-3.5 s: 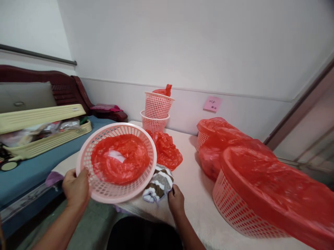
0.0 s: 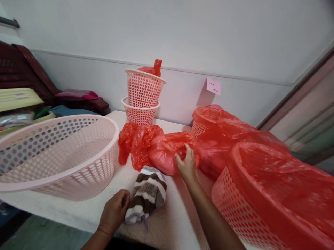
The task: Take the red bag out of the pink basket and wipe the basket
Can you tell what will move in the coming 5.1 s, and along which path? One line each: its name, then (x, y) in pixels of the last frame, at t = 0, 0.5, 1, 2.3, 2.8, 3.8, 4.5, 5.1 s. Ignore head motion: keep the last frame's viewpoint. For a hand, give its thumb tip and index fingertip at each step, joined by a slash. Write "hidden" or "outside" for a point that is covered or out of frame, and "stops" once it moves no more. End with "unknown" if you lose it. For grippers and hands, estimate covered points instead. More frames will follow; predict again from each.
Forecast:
filled red plastic bag: (172, 152) (170, 150) (181, 136) (173, 124) stops
striped cleaning cloth: (147, 194) (147, 194) (147, 194) (147, 194) (139, 200) (118, 224) (140, 221) (171, 198)
left hand: (128, 196)/(129, 199) (128, 196)/(129, 198) (128, 197)/(128, 199) (127, 197)/(129, 199) (129, 196)/(130, 199) (106, 225)/(111, 212) (134, 223)/(135, 204) (126, 194)/(127, 191)
right hand: (177, 153)/(182, 145) (167, 169)/(168, 165) (181, 136)/(182, 135) (165, 143)/(167, 141) (149, 195)/(151, 180) (166, 226)/(162, 218) (154, 205)/(153, 197) (179, 189)/(174, 185)

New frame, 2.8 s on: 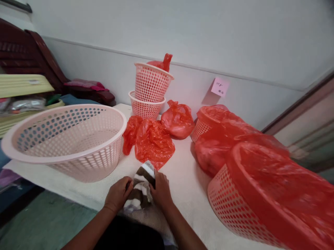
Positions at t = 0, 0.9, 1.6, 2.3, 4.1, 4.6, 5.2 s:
striped cleaning cloth: (141, 187) (123, 203) (143, 203) (172, 187) (142, 194) (132, 209) (132, 215)
left hand: (133, 182)/(133, 185) (113, 202)/(118, 193) (138, 203)/(139, 188) (131, 179)/(131, 177) (129, 179)/(136, 178) (130, 191)/(133, 180) (131, 197)/(129, 184)
right hand: (151, 184)/(153, 170) (166, 208)/(162, 202) (157, 190)/(156, 183) (180, 179)/(175, 176) (152, 192)/(150, 188) (145, 195)/(137, 190) (141, 206)/(135, 196)

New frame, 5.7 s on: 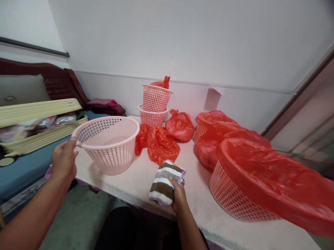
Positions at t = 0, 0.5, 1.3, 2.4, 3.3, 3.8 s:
pink plastic basket: (109, 144) (124, 166) (137, 193) (138, 177) (147, 183) (145, 181)
striped cleaning cloth: (166, 183) (188, 192) (173, 159) (198, 170) (215, 204) (174, 235)
left hand: (78, 138)/(77, 143) (92, 167)/(90, 151) (114, 197)/(124, 177) (102, 199)/(105, 193) (116, 204)/(117, 196) (134, 219)/(132, 205)
right hand: (169, 176)/(170, 172) (189, 187)/(190, 179) (173, 170)/(174, 159) (190, 181)/(191, 178) (198, 203)/(201, 197) (173, 220)/(176, 213)

